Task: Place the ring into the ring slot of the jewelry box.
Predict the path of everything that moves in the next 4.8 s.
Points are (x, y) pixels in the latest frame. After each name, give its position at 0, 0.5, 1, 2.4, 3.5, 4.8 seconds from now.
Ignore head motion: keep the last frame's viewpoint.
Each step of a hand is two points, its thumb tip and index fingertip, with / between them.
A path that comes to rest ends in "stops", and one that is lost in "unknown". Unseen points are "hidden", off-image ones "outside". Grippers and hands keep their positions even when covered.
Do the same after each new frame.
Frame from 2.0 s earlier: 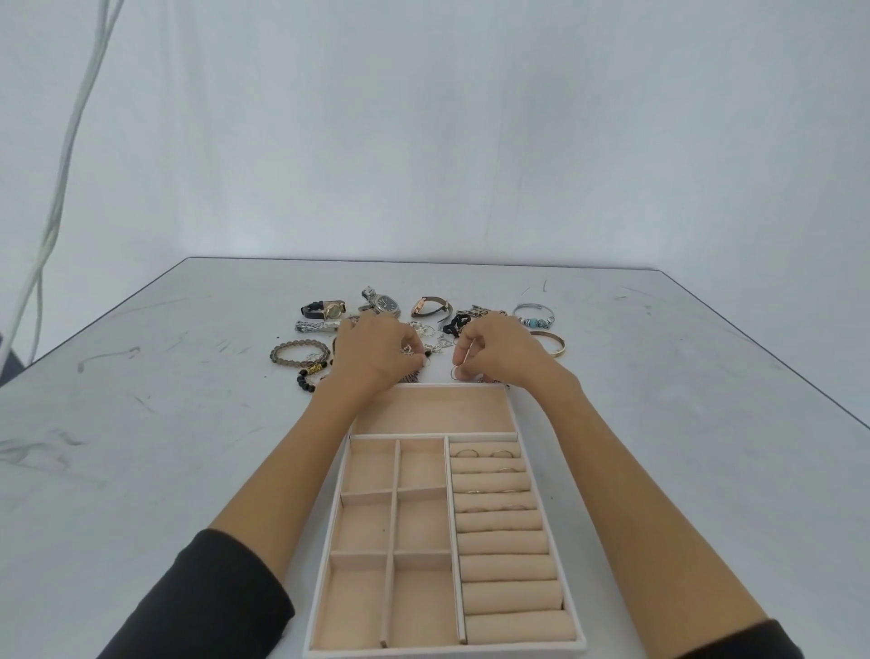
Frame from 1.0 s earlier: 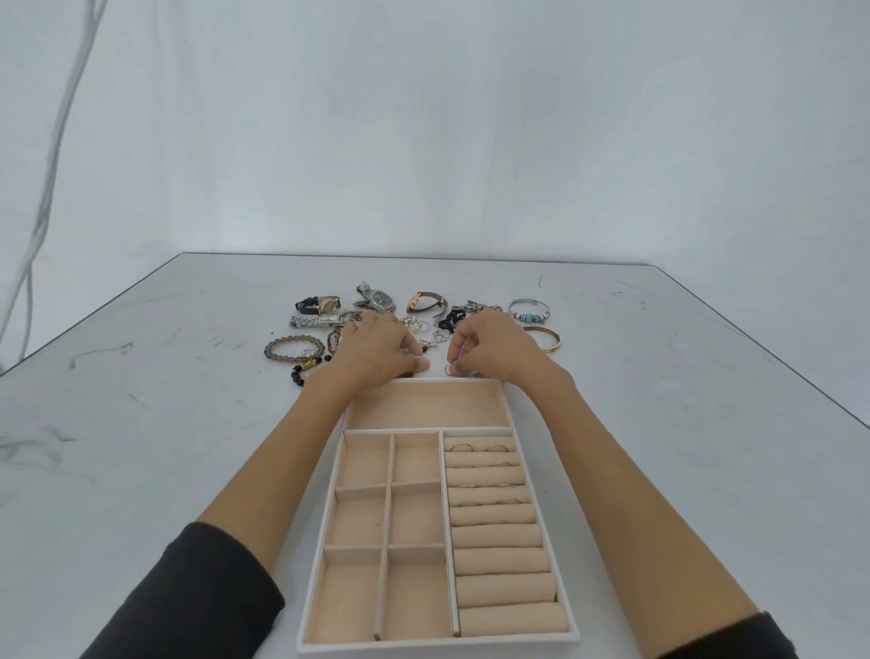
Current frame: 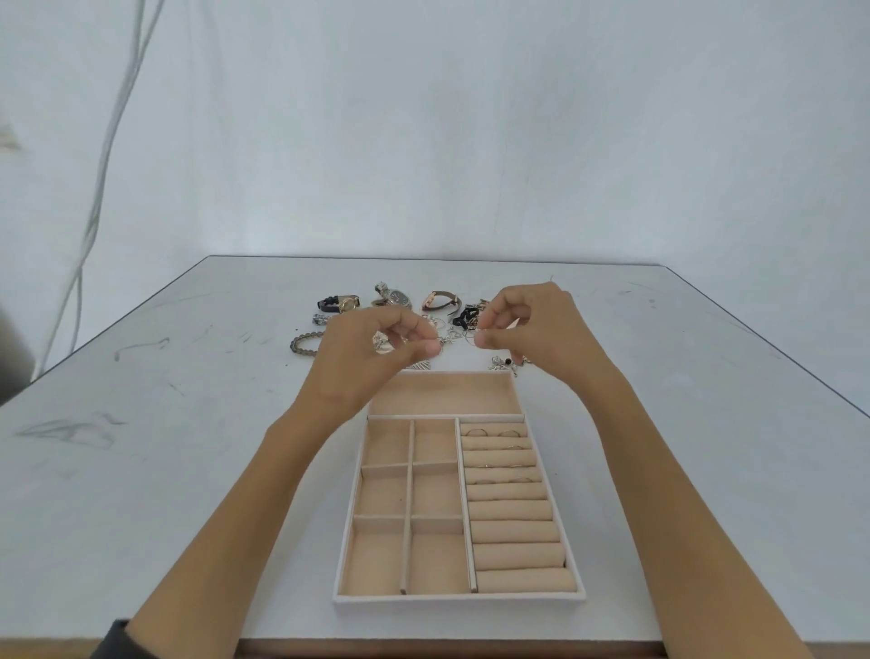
thin metal ring: (472, 336) (504, 430) (523, 479) (523, 492) stops
thin metal ring: (443, 342) (445, 371) (439, 372) (446, 387) (494, 500) (491, 497)
left hand: (441, 345)/(433, 339) (443, 372)/(439, 370) (439, 374)/(432, 373) (446, 390)/(440, 385) (508, 500)/(499, 482) (505, 489)/(500, 480)
right hand: (477, 341)/(484, 332) (511, 431)/(510, 421) (531, 476)/(527, 475) (520, 483)/(520, 480) (562, 473)/(560, 421) (563, 473)/(560, 421)

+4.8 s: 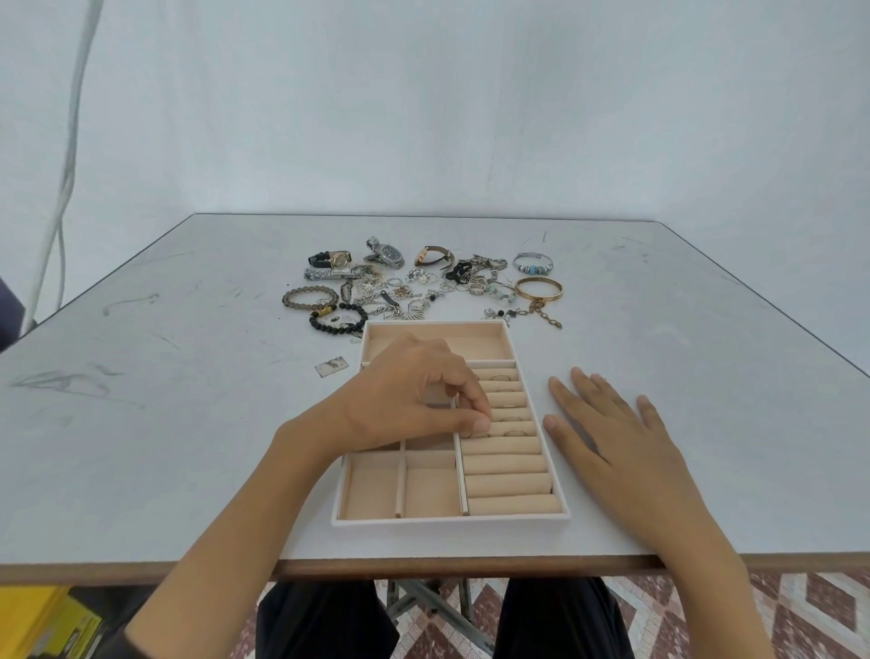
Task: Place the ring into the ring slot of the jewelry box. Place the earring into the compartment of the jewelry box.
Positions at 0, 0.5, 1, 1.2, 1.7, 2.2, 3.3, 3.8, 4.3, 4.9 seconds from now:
silver wing-shaped earring: (415, 311) (415, 311) (415, 311) (415, 311) (409, 306) (419, 315) (419, 389) stops
silver wing-shaped earring: hidden hidden hidden hidden hidden (370, 289) (383, 339) (380, 351) (387, 378) (390, 391)
left hand: (496, 425)/(491, 418) (469, 387)/(466, 384) (384, 291)/(379, 287) (395, 314)/(387, 310) (388, 298)/(384, 301) (370, 277)/(367, 278) (379, 330)/(376, 328) (383, 340)/(380, 334) (392, 361)/(388, 352) (392, 375)/(391, 370)
right hand: (552, 412)/(551, 365) (552, 412)/(548, 367) (475, 296)/(472, 294) (417, 294)/(412, 289) (412, 291)/(403, 293) (417, 304)/(419, 308) (407, 378)/(411, 376) (445, 325)/(438, 317) (537, 395)/(532, 358) (544, 404)/(529, 357)

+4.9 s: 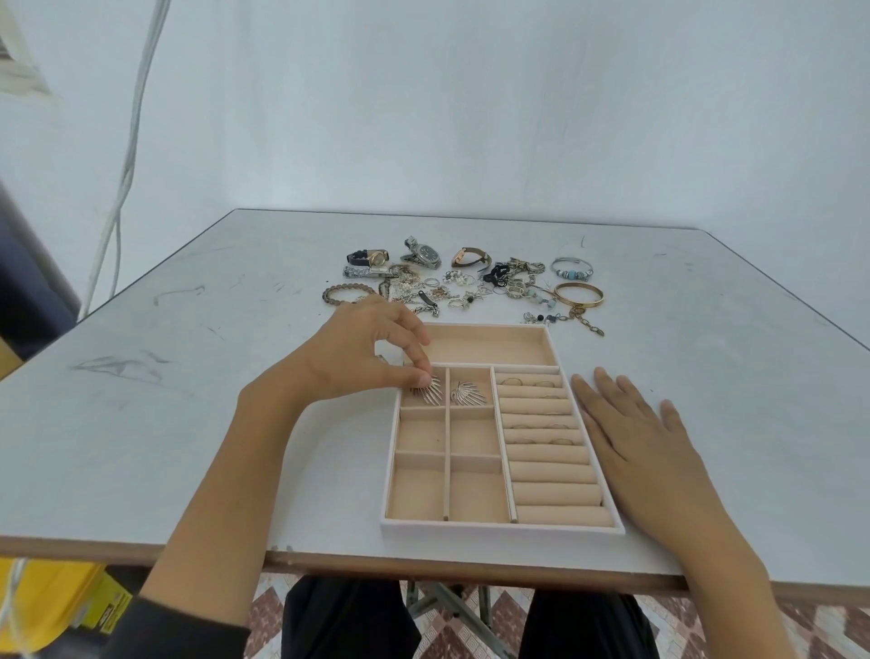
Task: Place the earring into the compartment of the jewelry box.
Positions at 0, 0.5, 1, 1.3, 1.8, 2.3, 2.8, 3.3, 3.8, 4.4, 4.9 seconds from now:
twisted gold hoop earring: hidden hidden hidden hidden hidden hidden hidden (439, 271) (438, 270) (433, 273) (425, 319)
black bead dangle earring: (540, 318) (540, 318) (540, 318) (540, 318) (540, 318) (540, 318) (540, 318) (537, 317) (548, 296) (543, 264) (491, 326)
left hand: (437, 376)/(434, 370) (436, 382)/(434, 375) (436, 380)/(435, 373) (424, 348)/(425, 342) (401, 308)/(405, 308) (454, 304)/(461, 299) (456, 298)/(453, 302) (436, 259)/(433, 264) (434, 259)/(431, 264) (425, 259)/(429, 266) (426, 306)/(430, 312)
right hand: (593, 413)/(573, 364) (591, 410)/(573, 364) (586, 407)/(574, 364) (587, 408)/(576, 364) (584, 404)/(572, 364) (600, 382)/(566, 373) (575, 312)/(561, 308) (542, 316)/(534, 313) (559, 281)/(545, 292) (550, 260)/(537, 252) (491, 343)/(473, 315)

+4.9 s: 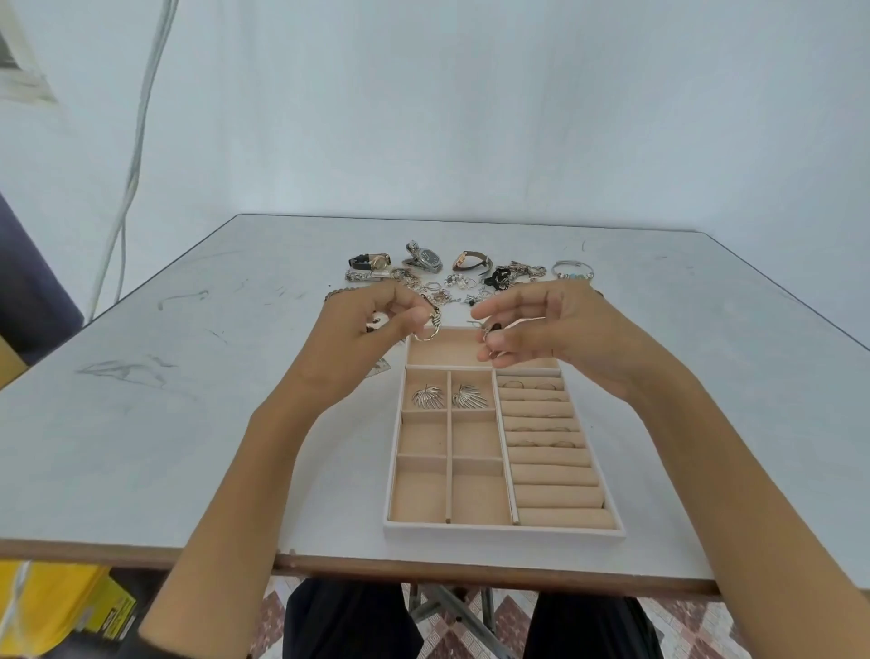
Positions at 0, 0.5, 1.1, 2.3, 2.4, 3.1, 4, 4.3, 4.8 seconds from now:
twisted gold hoop earring: (427, 323) (421, 431) (423, 432) (427, 442) stops
black bead dangle earring: (492, 330) (486, 352) (484, 358) (486, 363) (483, 367) (480, 425) (477, 445) stops
left hand: (427, 310)/(431, 316) (440, 416)/(434, 414) (443, 418)/(437, 417) (443, 402)/(443, 398) (417, 365)/(427, 357) (392, 398)/(379, 346) stops
right hand: (492, 347)/(475, 319) (484, 369)/(467, 344) (483, 376)/(465, 352) (487, 381)/(469, 362) (484, 384)/(473, 370) (470, 417)/(459, 407) (463, 424)/(459, 412) (469, 416)/(460, 403) (470, 413)/(465, 411)

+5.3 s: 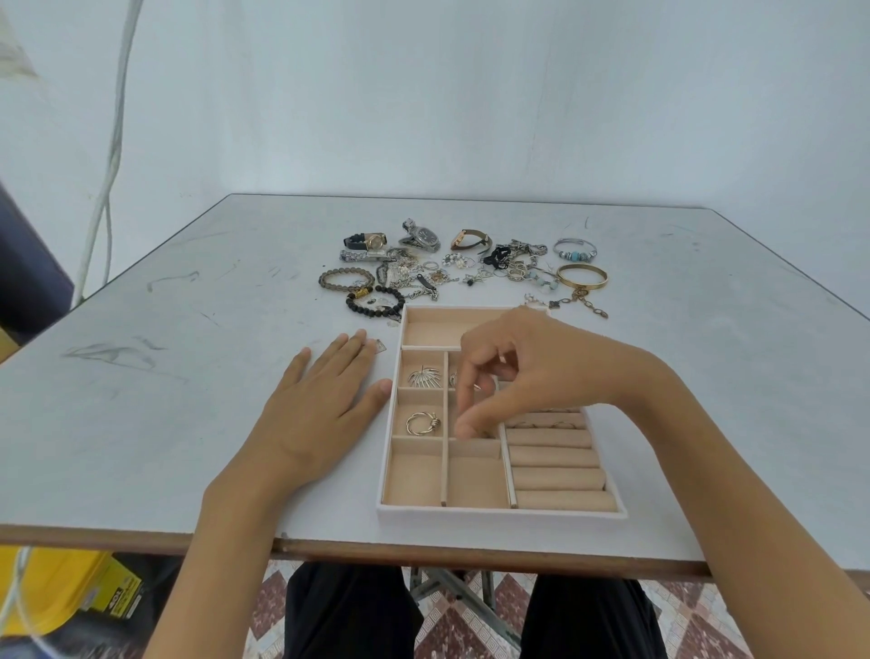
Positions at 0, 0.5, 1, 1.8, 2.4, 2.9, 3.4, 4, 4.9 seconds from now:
black bead earring with heart charm: (470, 281) (470, 281) (470, 281) (470, 281) (470, 281) (468, 273) (466, 265) (411, 230) (419, 405)
long pearl earring with black clover: (583, 302) (583, 302) (583, 302) (541, 300) (521, 300) (521, 305) (524, 289) (510, 247) (482, 271)
left hand: (384, 374)/(374, 328) (385, 378)/(375, 328) (384, 379)/(375, 327) (382, 329)/(382, 328) (456, 263)/(468, 268) (468, 261)/(463, 271) (466, 234)/(462, 249) (394, 206)/(414, 215) (423, 371)/(426, 372)
right hand: (451, 434)/(455, 413) (461, 460)/(459, 442) (453, 393)/(453, 389) (581, 321)/(560, 316) (520, 301)/(513, 293) (524, 302)/(521, 302) (515, 269)/(520, 272) (517, 214)/(513, 216) (471, 236)/(468, 229)

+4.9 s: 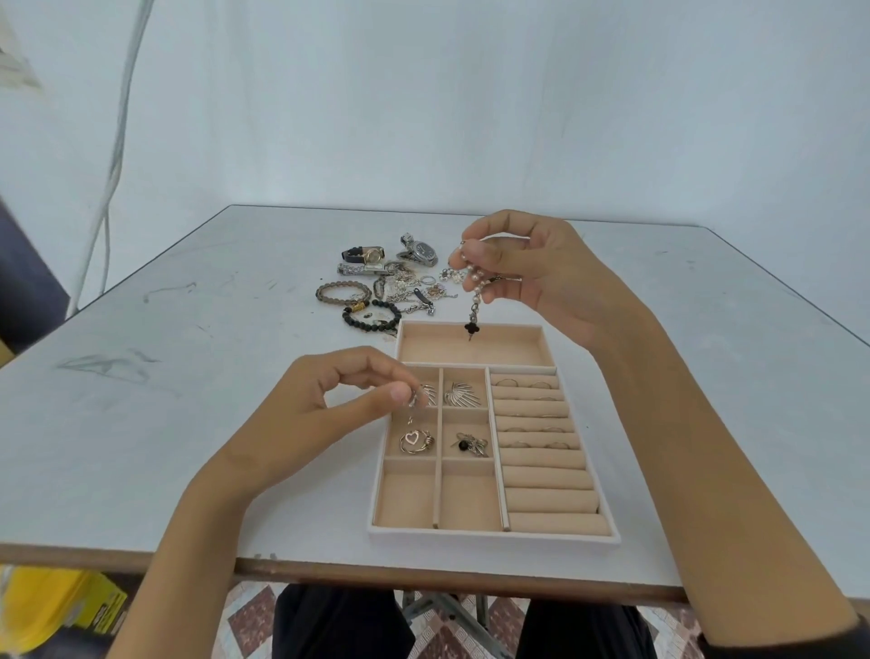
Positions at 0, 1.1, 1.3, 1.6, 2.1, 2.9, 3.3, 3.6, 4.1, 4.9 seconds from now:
black bead earring with heart charm: (412, 424) (409, 441) stops
long pearl earring with black clover: (477, 289) (467, 306) (463, 321) (471, 379) (463, 427) (467, 441) stops
left hand: (417, 390)/(419, 390) (358, 374)/(377, 349) (364, 386)/(373, 347) (364, 389)/(373, 346) (363, 390)/(374, 345) (364, 386)/(375, 346) (365, 386)/(374, 345) (363, 390)/(375, 346) (364, 391)/(376, 347) (372, 321)/(372, 329)
right hand: (466, 255)/(463, 248) (454, 275)/(453, 259) (452, 297)/(446, 275) (453, 353)/(439, 333) (454, 411)/(435, 404) (471, 441)/(456, 427) (467, 437)/(454, 431) (464, 440)/(450, 434) (457, 424)/(438, 420) (555, 296)/(539, 282)

